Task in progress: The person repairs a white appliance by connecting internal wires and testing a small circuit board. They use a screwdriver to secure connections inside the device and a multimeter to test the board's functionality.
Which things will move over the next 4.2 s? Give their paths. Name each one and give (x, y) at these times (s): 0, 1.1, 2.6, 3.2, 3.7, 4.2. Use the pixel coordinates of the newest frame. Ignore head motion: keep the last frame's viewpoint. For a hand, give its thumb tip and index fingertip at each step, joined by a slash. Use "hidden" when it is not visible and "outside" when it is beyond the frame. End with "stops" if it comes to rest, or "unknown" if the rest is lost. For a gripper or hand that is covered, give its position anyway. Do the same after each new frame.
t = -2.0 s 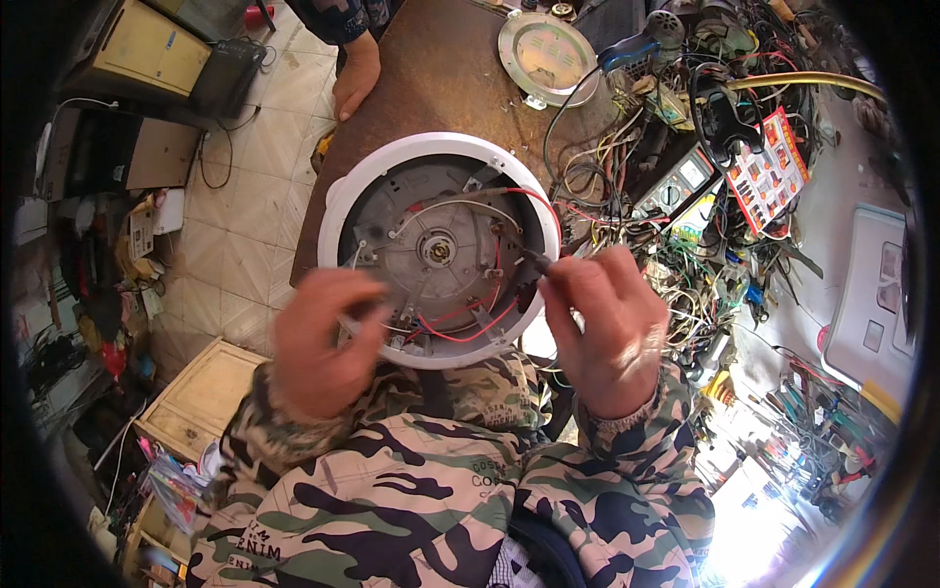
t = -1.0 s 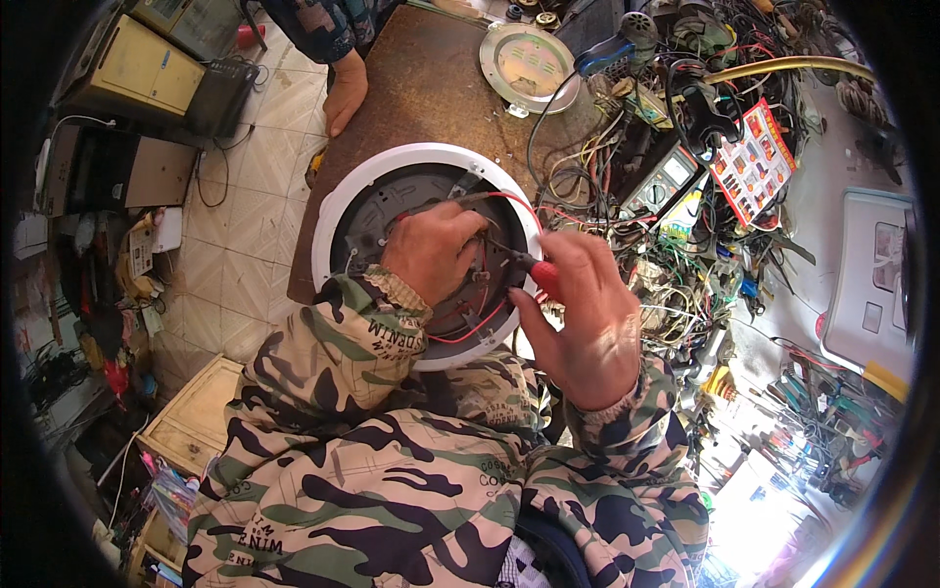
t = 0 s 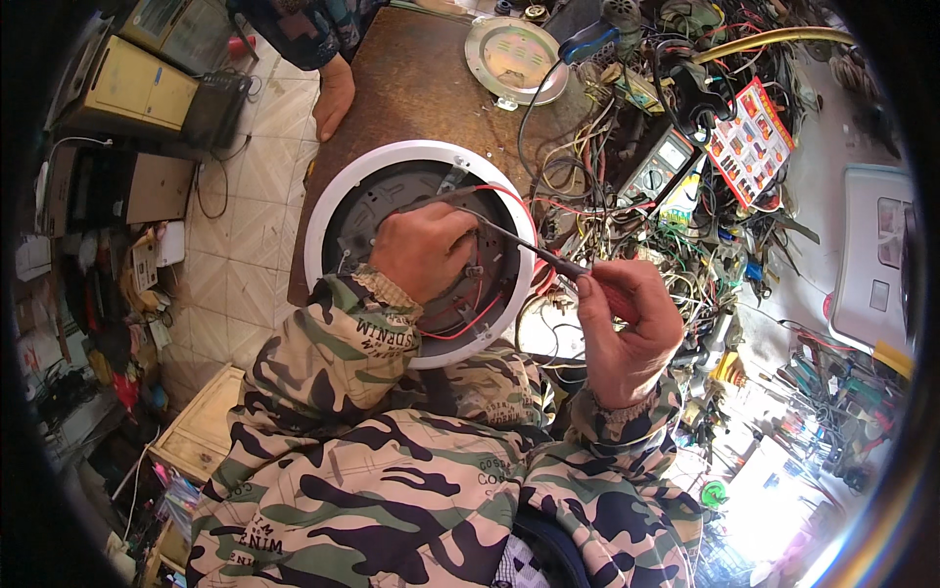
red and black screwdriver: (549, 257) (476, 221) (495, 223) (497, 222) (492, 224) (510, 159)
left hand: (466, 241)/(470, 221) (465, 236)/(475, 216) (486, 254)/(490, 239) (489, 254)/(490, 240) (485, 255)/(487, 242) (479, 251)/(479, 240)
right hand: (580, 282)/(593, 267) (483, 249)/(487, 227) (499, 250)/(501, 229) (498, 251)/(506, 233) (497, 250)/(504, 230) (520, 178)/(525, 171)

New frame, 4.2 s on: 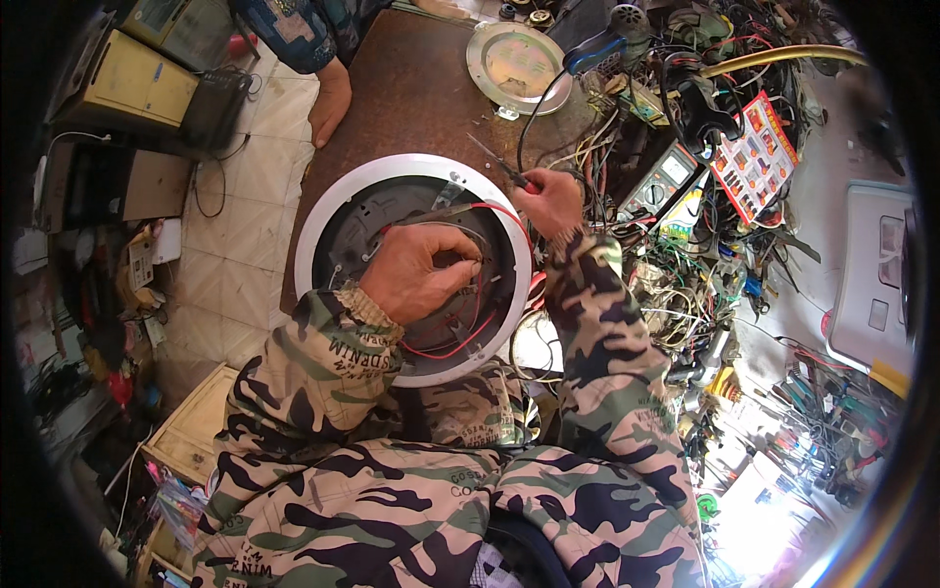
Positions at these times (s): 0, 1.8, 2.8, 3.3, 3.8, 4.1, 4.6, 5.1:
white and blue control panel with switch and wires: hidden (400, 371) (407, 394) (395, 407) (402, 411) (398, 414) (401, 417) (384, 417)
left hand: (472, 268)/(472, 256) (369, 371)/(376, 348) (355, 355)/(390, 358) (362, 356)/(397, 371) (367, 375)/(390, 362) (336, 392)/(338, 378) (357, 370)/(373, 349) (361, 355)/(383, 337)
right hand: (517, 189)/(523, 181) (416, 381)/(428, 356) (388, 398)/(440, 375) (407, 422)/(410, 398) (419, 423)/(418, 402) (416, 426)/(415, 403) (419, 428)/(421, 407) (403, 430)/(401, 415)

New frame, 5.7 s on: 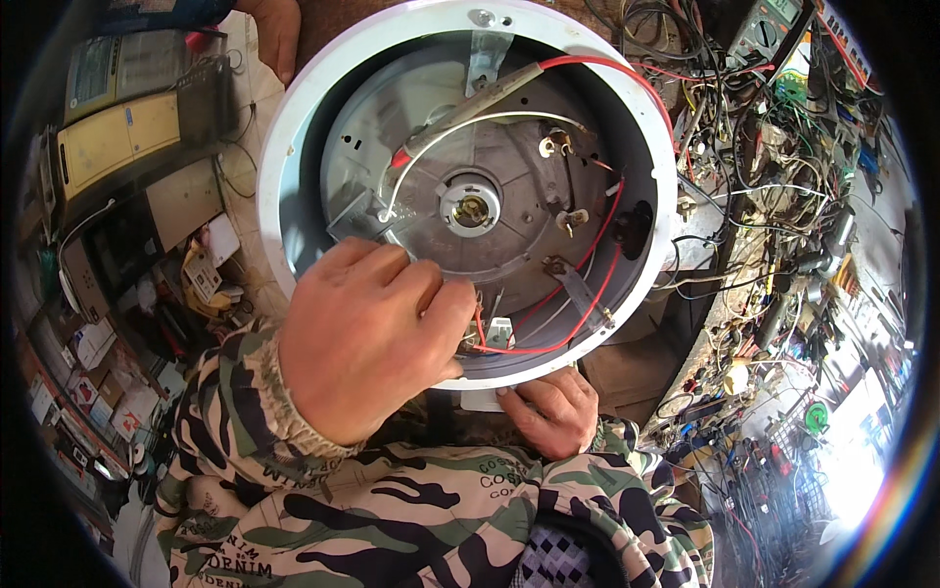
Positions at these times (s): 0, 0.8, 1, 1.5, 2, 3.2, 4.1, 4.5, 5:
white rice cooker body: (467, 194) (479, 195) (477, 194) (481, 206) (485, 216) (418, 46) (410, 32) (441, 107) (441, 107)
white and blue control panel with switch and wires: (480, 394) (471, 397) (470, 395) (496, 395) (591, 403) (748, 272) (653, 191) (628, 208) (550, 213)
left hand: (434, 352)/(452, 300) (468, 341)/(466, 297) (467, 335)/(479, 266) (455, 322)/(487, 259) (436, 283)/(470, 254) (285, 141)/(292, 94) (358, 239)/(361, 223) (471, 444)/(466, 447) (470, 376)/(471, 382)
right hand: (510, 402)/(502, 389) (504, 400)/(494, 387) (504, 402)/(495, 389) (522, 420)/(510, 399) (600, 434)/(593, 423) (761, 325)/(775, 289) (664, 229)/(679, 216) (633, 237)/(647, 220) (568, 236)/(575, 234)

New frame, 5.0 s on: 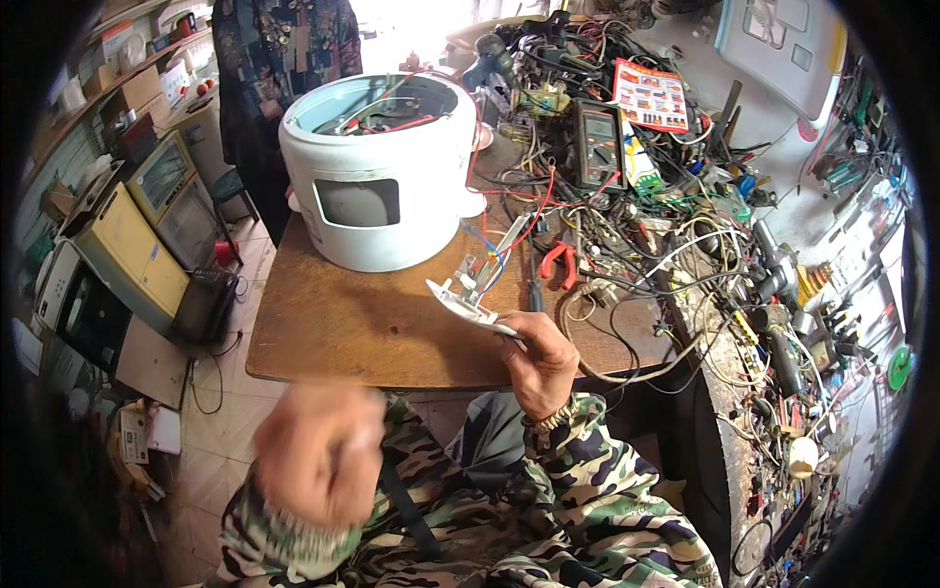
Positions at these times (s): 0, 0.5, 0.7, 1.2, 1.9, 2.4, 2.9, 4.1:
white and blue control panel with switch and wires: (470, 306) (457, 322) (459, 321) (469, 312) (469, 318) (446, 329) (436, 331) (433, 346)
left hand: (367, 436)/(364, 421) (432, 329)/(418, 296) (432, 328)/(415, 292) (438, 332)/(413, 278) (429, 326)/(414, 291) (405, 334)/(394, 298) (447, 360)/(389, 272) (428, 369)/(400, 324)
right hand: (497, 342)/(499, 324) (501, 348)/(491, 335) (499, 348)/(493, 331) (496, 339)/(504, 319) (490, 337)/(497, 311) (475, 347)/(485, 324) (469, 344)/(473, 332) (505, 248)/(503, 253)

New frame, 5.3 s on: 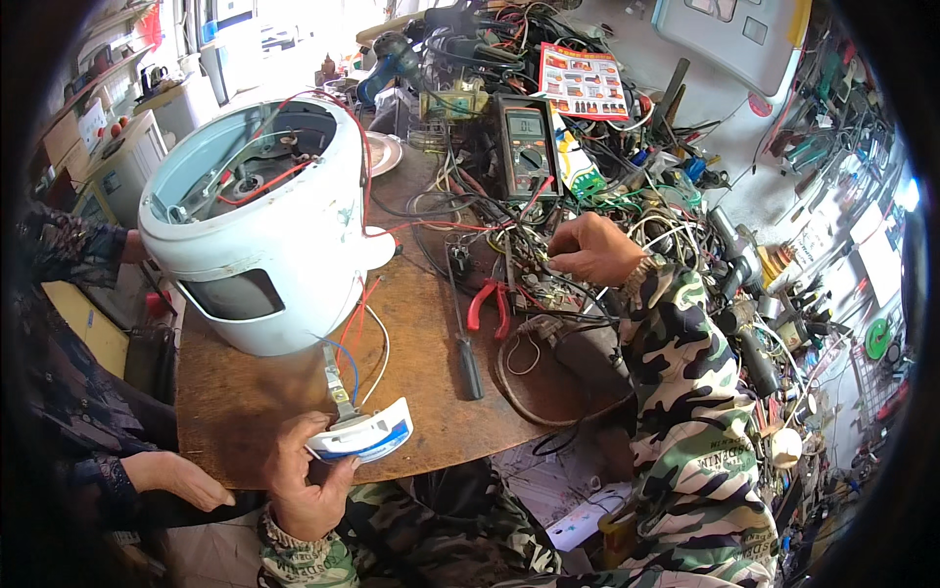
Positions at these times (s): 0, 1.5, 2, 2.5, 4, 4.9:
left hand: (348, 462)/(315, 420) (347, 463)/(310, 415) (357, 448)/(327, 404) (352, 465)/(300, 403) (349, 442)/(310, 383) (378, 458)/(336, 405)
right hand: (554, 260)/(553, 252) (605, 278)/(606, 267) (478, 537)/(472, 530) (394, 486)/(400, 483) (567, 416)/(573, 404) (330, 101)/(344, 72)

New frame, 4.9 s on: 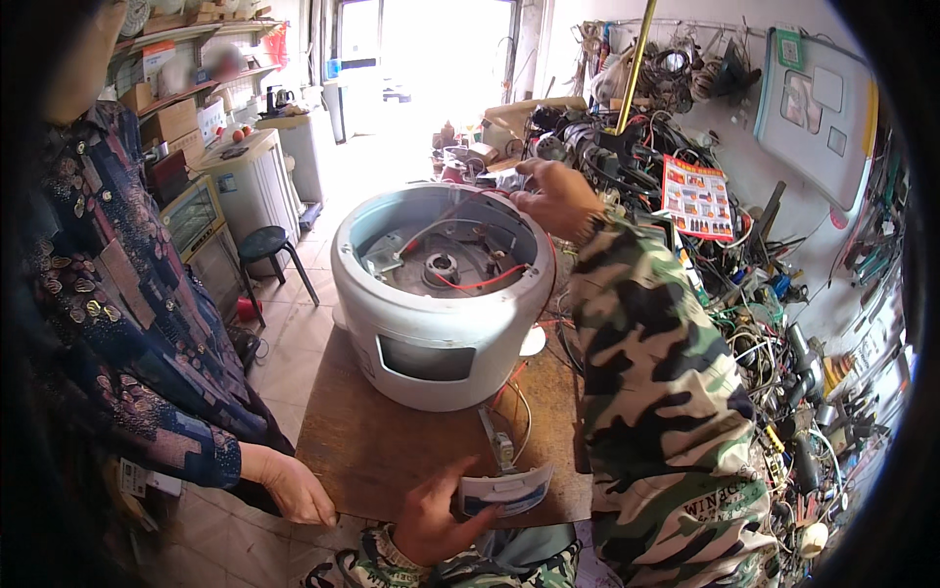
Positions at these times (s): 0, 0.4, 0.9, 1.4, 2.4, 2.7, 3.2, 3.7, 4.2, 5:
white and blue control panel with switch and wires: (504, 490) (512, 489) (475, 487) (485, 477) (494, 489) (492, 486) (496, 483) (500, 480) (499, 476) (506, 486)
multimeter probe with red lead: (429, 229) (450, 224) (517, 328) (586, 438) (569, 477) (569, 477) (569, 477) (569, 477) (569, 477) (618, 457)
multimeter probe with black lead: (652, 376) (652, 376) (652, 376) (652, 376) (652, 376) (679, 366) (651, 368) (606, 428) (556, 481) (613, 468)
left hand: (499, 511)/(474, 462) (504, 506)/(483, 458) (475, 498)/(454, 456) (475, 495)/(459, 451) (480, 501)/(461, 460) (479, 499)/(462, 457) (482, 496)/(466, 455) (462, 495)/(443, 452) (484, 486)/(467, 444) (527, 528)/(504, 491)
right hand: (517, 201)/(527, 174) (515, 174)/(520, 171) (669, 377)/(681, 379) (551, 510)/(564, 499) (627, 280)/(628, 295) (699, 201)/(689, 218) (660, 325)/(662, 333) (662, 304)/(663, 319) (564, 493)/(555, 477) (592, 464)/(619, 463)

